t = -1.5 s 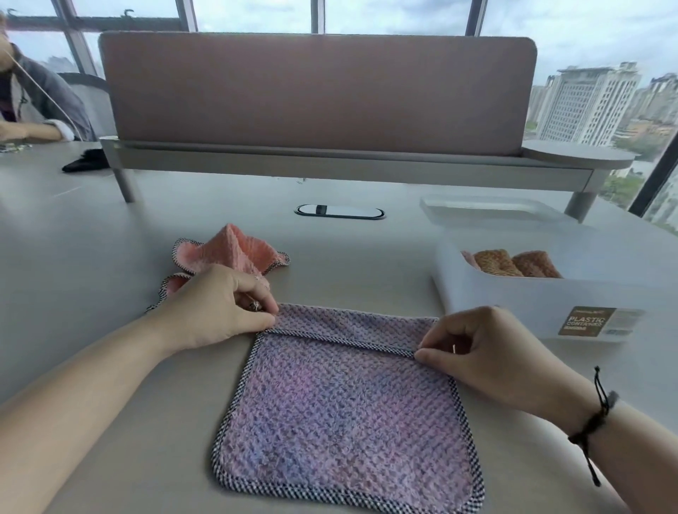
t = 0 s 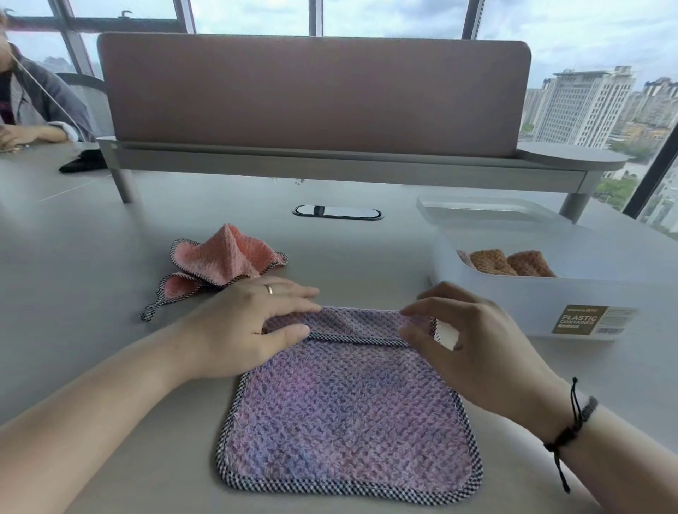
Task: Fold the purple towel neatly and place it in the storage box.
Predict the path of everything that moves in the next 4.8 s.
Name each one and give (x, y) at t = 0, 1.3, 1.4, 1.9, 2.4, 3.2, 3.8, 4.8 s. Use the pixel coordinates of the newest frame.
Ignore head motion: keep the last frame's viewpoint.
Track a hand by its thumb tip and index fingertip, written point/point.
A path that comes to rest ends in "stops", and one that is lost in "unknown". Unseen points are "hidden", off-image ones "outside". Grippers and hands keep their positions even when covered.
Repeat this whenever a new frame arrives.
purple towel with checkered trim: (352, 401) (342, 357) (342, 356) (333, 352) (330, 339) (328, 339) (334, 344) (342, 341)
left hand: (312, 327)/(328, 304) (341, 478)/(337, 405) (332, 431)/(345, 393) (267, 345)/(295, 328) (285, 328)/(286, 313) (274, 326)/(276, 318) (317, 360)/(318, 349) (260, 315)/(275, 311)
right hand: (400, 325)/(397, 312) (360, 399)/(383, 402) (359, 392)/(383, 395) (378, 432)/(371, 339) (390, 346)/(445, 373) (388, 344)/(437, 354) (375, 366)/(365, 361) (411, 315)/(405, 318)

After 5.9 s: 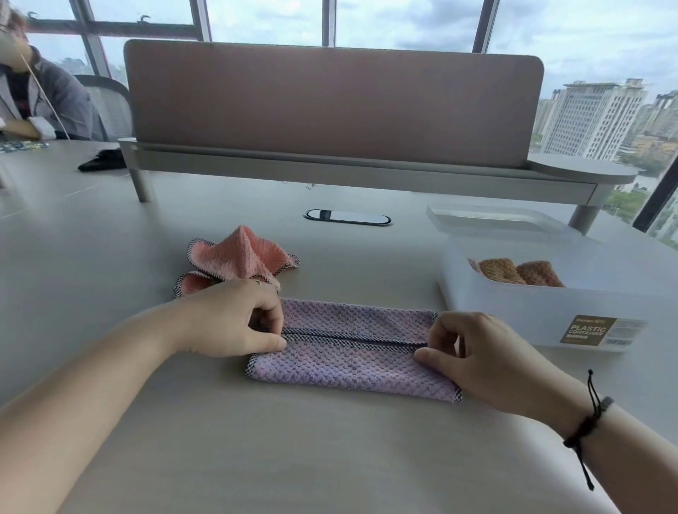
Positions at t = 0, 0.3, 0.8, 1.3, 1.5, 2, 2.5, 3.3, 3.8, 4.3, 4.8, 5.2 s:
purple towel with checkered trim: (354, 347) (352, 343) (354, 358) (372, 385) (369, 383) (367, 367) (367, 369) (367, 357) (365, 349) (365, 348) (363, 343) (367, 342)
left hand: (287, 347)/(274, 340) (275, 339)/(270, 330) (319, 344)/(323, 320) (373, 391)/(368, 310) (363, 425)/(371, 310) (355, 382)/(368, 301) (338, 450)/(378, 326) (345, 455)/(347, 374) (325, 376)/(352, 354) (346, 414)/(359, 356) (338, 355)/(346, 332) (355, 365)/(368, 359)
right hand: (415, 354)/(442, 360) (411, 345)/(424, 345) (391, 382)/(396, 356) (372, 419)/(366, 326) (370, 429)/(367, 328) (401, 377)/(380, 337) (415, 408)/(399, 390) (416, 367)/(412, 367) (419, 351)/(415, 342) (399, 361)/(404, 356) (396, 364)/(404, 353) (395, 361)/(406, 347)

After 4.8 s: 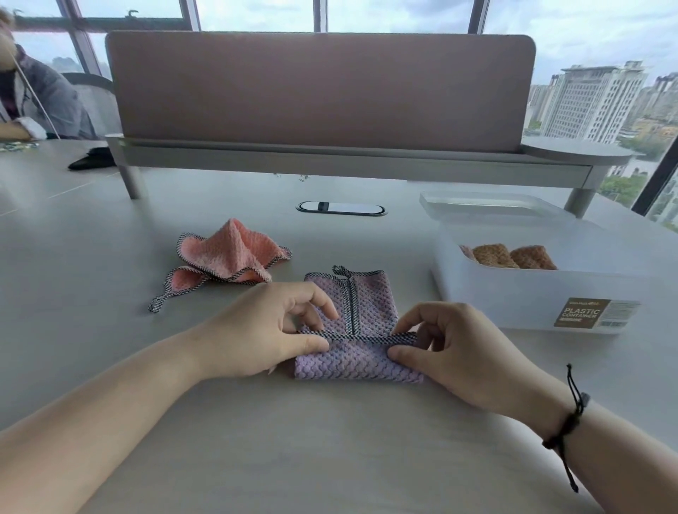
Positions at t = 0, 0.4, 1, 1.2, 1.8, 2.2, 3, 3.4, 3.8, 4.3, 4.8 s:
left hand: (329, 345)/(336, 321) (344, 354)/(358, 347) (333, 381)/(355, 358) (318, 372)/(347, 344) (322, 324)/(334, 326) (335, 340)/(334, 307) (338, 315)/(326, 304) (343, 370)/(362, 342) (333, 366)/(364, 319) (324, 307)/(324, 304) (322, 307)/(308, 299)
right hand: (387, 351)/(396, 341) (386, 349)/(397, 335) (376, 384)/(381, 349) (383, 380)/(376, 347) (383, 377)/(378, 329) (397, 331)/(394, 329) (387, 324)/(406, 318) (368, 385)/(353, 336) (388, 337)/(369, 318) (389, 333)/(388, 303) (383, 320)/(393, 322)

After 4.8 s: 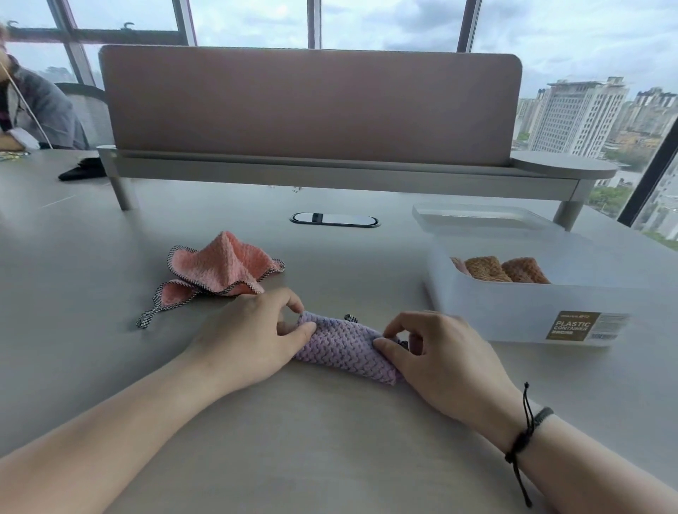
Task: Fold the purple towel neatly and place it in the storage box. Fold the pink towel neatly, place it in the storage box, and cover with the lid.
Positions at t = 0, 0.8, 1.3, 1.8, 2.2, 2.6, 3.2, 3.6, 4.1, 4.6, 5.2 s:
purple towel with checkered trim: (345, 347) (345, 364) (347, 355) (443, 340) (517, 220) (472, 255) (459, 260) (460, 253) stops
pink towel with checkered trim: (216, 270) (216, 270) (216, 270) (216, 270) (216, 270) (216, 270) (216, 264) (289, 273) (336, 309) (361, 297) (333, 366)
left hand: (315, 322)/(301, 314) (357, 342)/(329, 281) (347, 338)/(348, 286) (432, 322)/(419, 270) (469, 217)/(460, 201) (359, 245)/(360, 236) (287, 275)/(270, 265) (327, 301)/(329, 287) (344, 339)/(354, 322) (294, 277)/(309, 271) (286, 267)/(291, 280)
right hand: (377, 336)/(386, 336) (351, 394)/(376, 383) (364, 347)/(391, 338) (444, 327)/(464, 291) (524, 217)/(511, 204) (501, 271)/(468, 254) (473, 270)/(448, 259) (410, 258)/(405, 260) (389, 327)/(374, 319) (432, 265)/(420, 271) (402, 425)/(409, 424)

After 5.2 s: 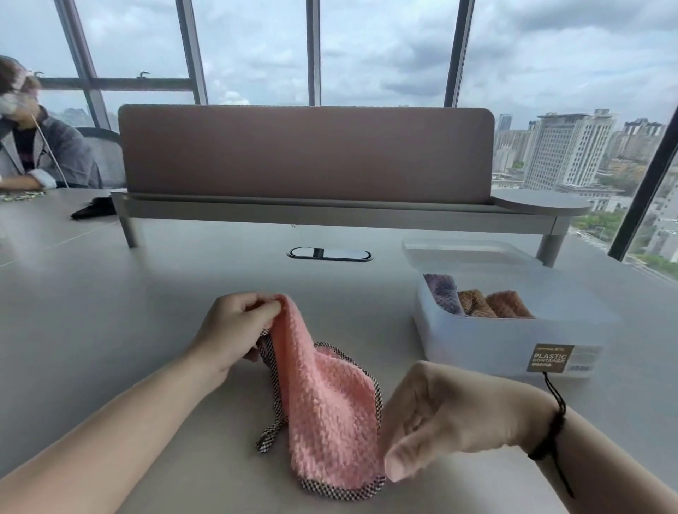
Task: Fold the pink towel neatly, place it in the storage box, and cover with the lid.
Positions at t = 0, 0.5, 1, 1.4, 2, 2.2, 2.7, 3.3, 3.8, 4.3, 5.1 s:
pink towel with checkered trim: (323, 401) (338, 436) (343, 411) (371, 373) (310, 429) (305, 423) (323, 402) (318, 408) (318, 410) (311, 416) (318, 395)
left hand: (279, 304)/(283, 318) (300, 323)/(321, 363) (318, 363)/(325, 337) (258, 336)/(261, 319) (270, 344)/(264, 343) (265, 340)/(263, 334) (262, 338)/(266, 328) (262, 349)/(261, 340) (259, 351)/(272, 344) (297, 377)/(321, 353) (314, 442)/(303, 406)
right hand: (378, 458)/(388, 457) (371, 381)/(352, 330) (385, 325)/(375, 329) (440, 304)/(439, 319) (383, 342)/(381, 342) (384, 342)/(377, 340) (408, 335)/(402, 338) (394, 364)/(391, 363) (394, 364)/(384, 357) (337, 403)/(338, 349) (344, 435)/(349, 432)

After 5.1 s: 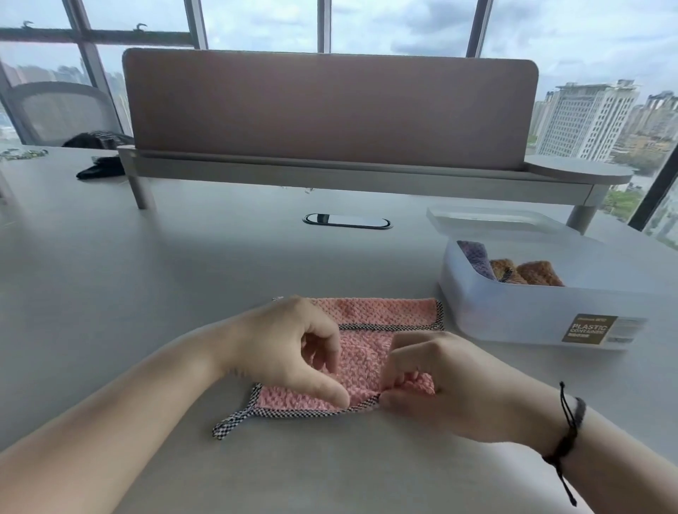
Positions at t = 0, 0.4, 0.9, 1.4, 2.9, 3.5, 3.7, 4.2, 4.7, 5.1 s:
pink towel with checkered trim: (355, 358) (355, 349) (355, 337) (354, 334) (350, 363) (364, 356) (367, 356) (369, 353) (372, 335) (370, 331)
left hand: (351, 405)/(337, 370) (324, 371)/(332, 376) (284, 339)/(294, 322) (292, 326)/(293, 321) (356, 365)/(352, 288) (362, 393)/(370, 311) (366, 403)/(369, 309) (373, 379)/(371, 306) (364, 397)/(363, 357) (352, 334)/(354, 344)
right hand: (381, 399)/(384, 396) (373, 412)/(379, 378) (414, 335)/(421, 341) (415, 336)/(415, 335) (354, 418)/(354, 331) (374, 402)/(365, 330) (429, 367)/(393, 356) (403, 426)/(386, 397) (400, 353)/(417, 364) (400, 343)/(403, 347)

